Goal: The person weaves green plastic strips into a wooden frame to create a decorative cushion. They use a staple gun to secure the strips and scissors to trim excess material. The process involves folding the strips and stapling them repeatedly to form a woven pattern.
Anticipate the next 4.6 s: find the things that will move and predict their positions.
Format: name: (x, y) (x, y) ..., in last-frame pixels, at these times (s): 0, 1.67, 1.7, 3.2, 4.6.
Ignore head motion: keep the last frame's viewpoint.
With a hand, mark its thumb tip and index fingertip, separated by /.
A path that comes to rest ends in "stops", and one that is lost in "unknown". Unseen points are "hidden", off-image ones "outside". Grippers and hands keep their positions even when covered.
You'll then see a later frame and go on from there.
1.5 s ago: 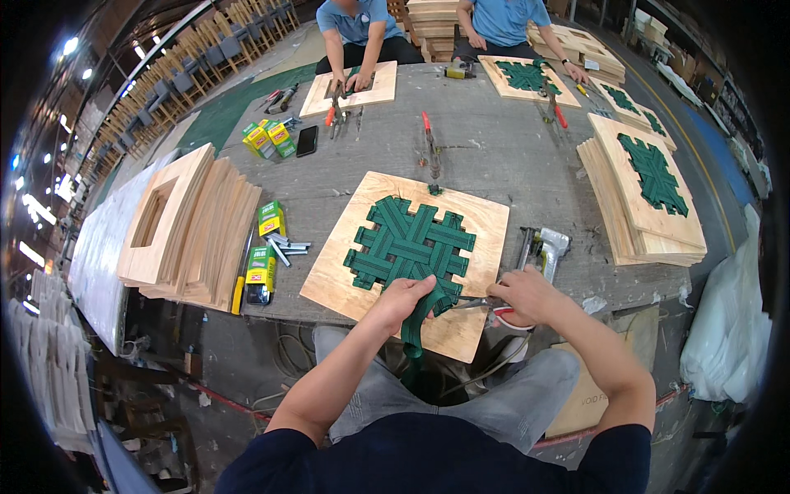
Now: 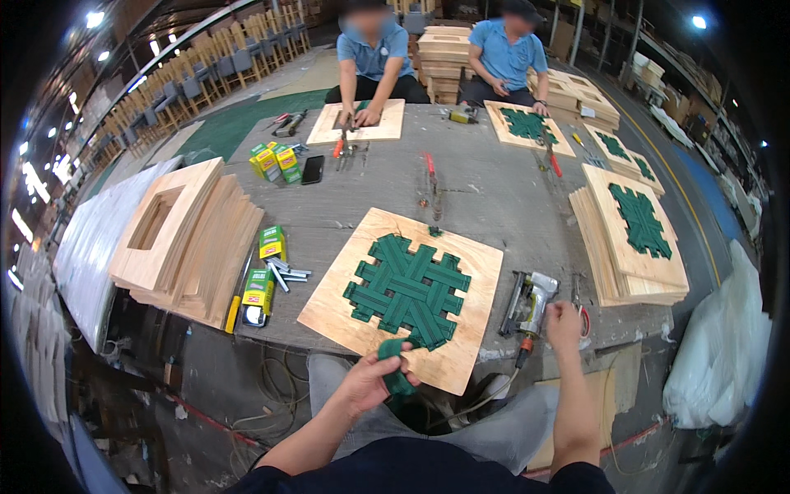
long green webbing strip: (395, 368) (378, 329) (378, 331) (369, 398) (346, 386)
red-handled toggle clamp: (432, 188) (426, 173) (424, 170) (431, 171) (431, 171)
left hand: (396, 359)/(407, 346) (391, 272)/(395, 253) (390, 271)/(394, 253) (375, 367)/(383, 351) (334, 360)/(339, 365)
right hand: (548, 307)/(558, 304) (436, 136)/(437, 139) (439, 139)/(439, 140) (477, 369)/(457, 370) (462, 396)/(479, 371)

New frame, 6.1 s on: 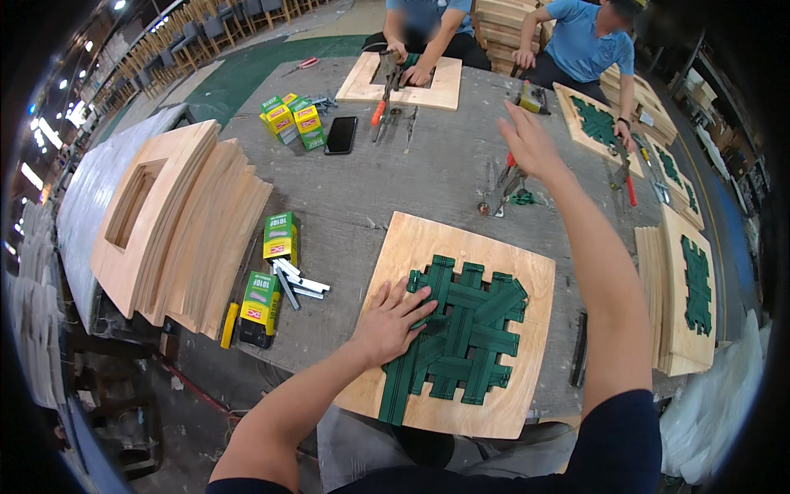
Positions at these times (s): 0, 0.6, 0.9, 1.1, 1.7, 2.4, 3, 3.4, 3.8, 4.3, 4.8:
wooden frame with woven green webbing: (454, 324) (457, 331) (433, 313) (438, 301) (453, 313) (469, 331) stops
long green webbing strip: (399, 380) (403, 396) (409, 387) (411, 382) (374, 377) (435, 440) (493, 411) (512, 382) (527, 395) (529, 399) (518, 393)
left hand: (422, 327)/(433, 303) (420, 347)/(439, 305) (432, 330)/(442, 302) (434, 322)/(441, 297) (371, 370)/(360, 352) (441, 450)/(451, 425) (480, 344)/(475, 327) (479, 335)/(469, 319) (481, 337)/(468, 324) (461, 307)/(452, 306) (450, 312)/(451, 306)
right hand: (499, 122)/(508, 104) (476, 135)/(491, 132) (504, 130)/(502, 124) unknown

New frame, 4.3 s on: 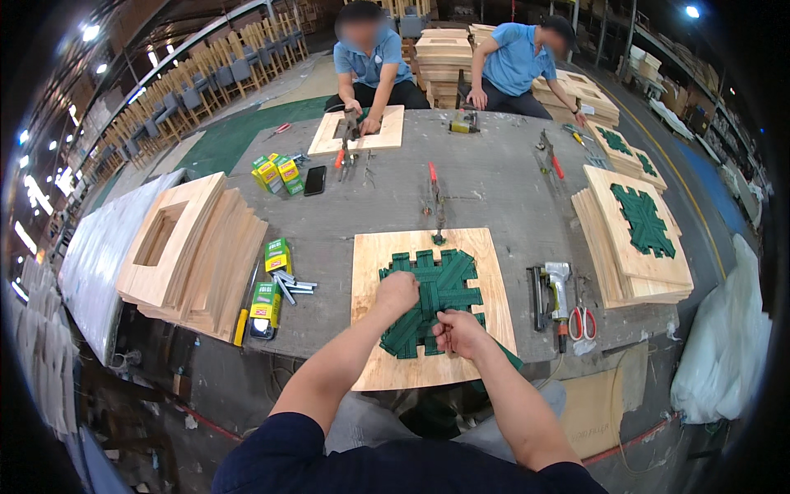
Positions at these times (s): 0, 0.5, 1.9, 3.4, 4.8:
long green webbing strip: (500, 352) (492, 352) (496, 357) (485, 343) (492, 337)
left hand: (420, 285)/(414, 288) (414, 292)/(415, 289) (414, 286)/(412, 287) (400, 258)/(395, 258) (405, 266)/(396, 272)
right hand: (438, 313)/(436, 319) (451, 285)/(449, 309) (457, 337)/(459, 325) (524, 360)/(523, 358) (525, 360)/(529, 360)

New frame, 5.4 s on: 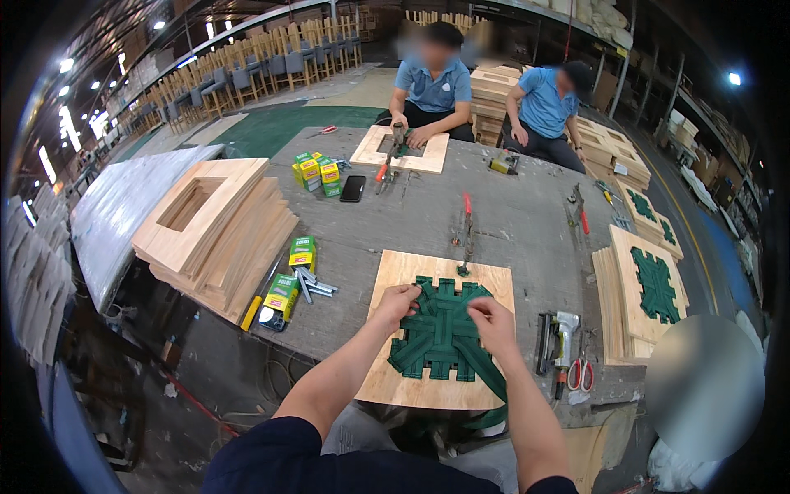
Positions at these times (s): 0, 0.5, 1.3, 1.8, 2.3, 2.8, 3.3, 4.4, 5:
long green webbing strip: (484, 368) (479, 361) (479, 363) (454, 343) (445, 336) (482, 368) stops
pneumatic staple gun: (559, 342) (559, 342) (559, 342) (559, 342) (559, 342) (559, 342) (562, 337) (428, 281) (425, 282)
left hand: (420, 285)/(423, 292) (425, 290)/(426, 297) (420, 304)/(415, 299) (407, 284)/(404, 286) (413, 302)/(411, 283) (410, 303)/(408, 287) (414, 301)/(411, 283) (419, 303)/(413, 284) (414, 303)/(412, 293)
right hand: (471, 313)/(473, 306) (433, 297)/(432, 288) (430, 296)/(430, 292) (417, 278)/(419, 278) (413, 279)/(418, 277) (497, 298)/(499, 299) (563, 338)/(579, 330) (418, 278)/(427, 277) (414, 282)/(421, 282)

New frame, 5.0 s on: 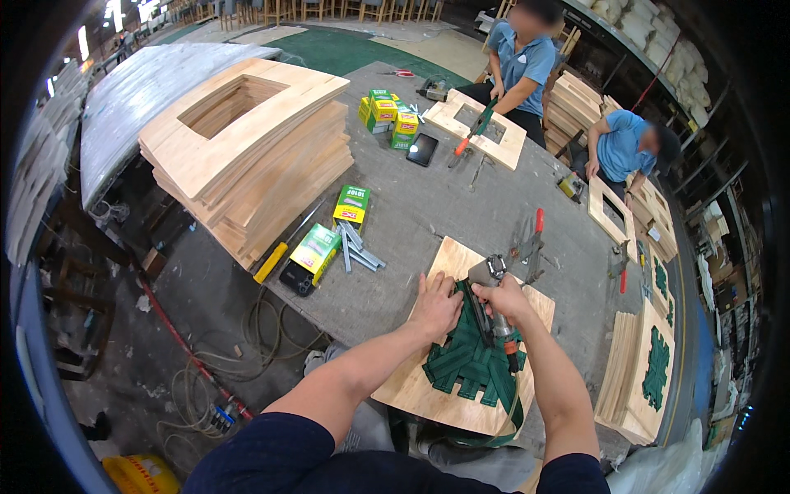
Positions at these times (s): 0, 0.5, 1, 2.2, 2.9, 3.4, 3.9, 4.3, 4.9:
wooden frame with woven green webbing: (467, 343) (467, 343) (467, 343) (480, 345) (467, 324) stops
long green webbing strip: (504, 390) (505, 390) (506, 391) (510, 405) (510, 405) (472, 388) (466, 404) (457, 410) (466, 394)
pneumatic staple gun: (491, 296) (488, 299) (493, 299) (566, 393) stops
left hand: (460, 305)/(459, 293) (458, 306)/(457, 297) (458, 306)/(458, 297) (450, 412)/(457, 397) (418, 347)/(421, 332) (471, 424)/(465, 414) (462, 456)/(464, 444) (437, 414)/(472, 384) (435, 407)/(473, 377)
right hand: (473, 287)/(478, 289) (470, 294)/(476, 293) (475, 288)/(482, 288) (571, 380)/(573, 384) (476, 410)/(481, 410) (499, 399)/(484, 401) (468, 360)/(453, 368) (467, 359)/(460, 369) (461, 402)/(450, 411)

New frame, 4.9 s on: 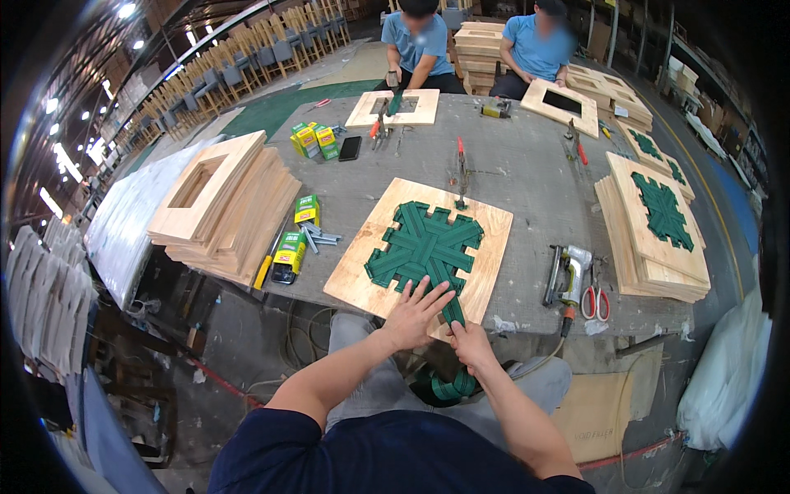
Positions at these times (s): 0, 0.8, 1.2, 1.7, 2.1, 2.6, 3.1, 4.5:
long green webbing strip: (453, 311) (457, 331) (459, 332) (458, 325) (458, 327) (453, 324) (463, 333) (473, 336)
pneumatic staple gun: (569, 274) (569, 274) (569, 274) (569, 274) (569, 274) (568, 275) (564, 276) (473, 320)
left hand: (436, 339)/(451, 293) (423, 329)/(456, 302) (425, 332)/(456, 303) (474, 362)/(471, 350) (478, 355)/(486, 347) (480, 353)/(480, 349) (482, 356)/(480, 351) (484, 351)/(485, 344)
right hand: (454, 322)/(449, 335) (467, 353)/(463, 369) (469, 355)/(467, 367) (470, 355)/(463, 348) (466, 362)/(460, 368) (569, 274)/(576, 276) (562, 270)/(567, 267) (455, 319)/(464, 318)

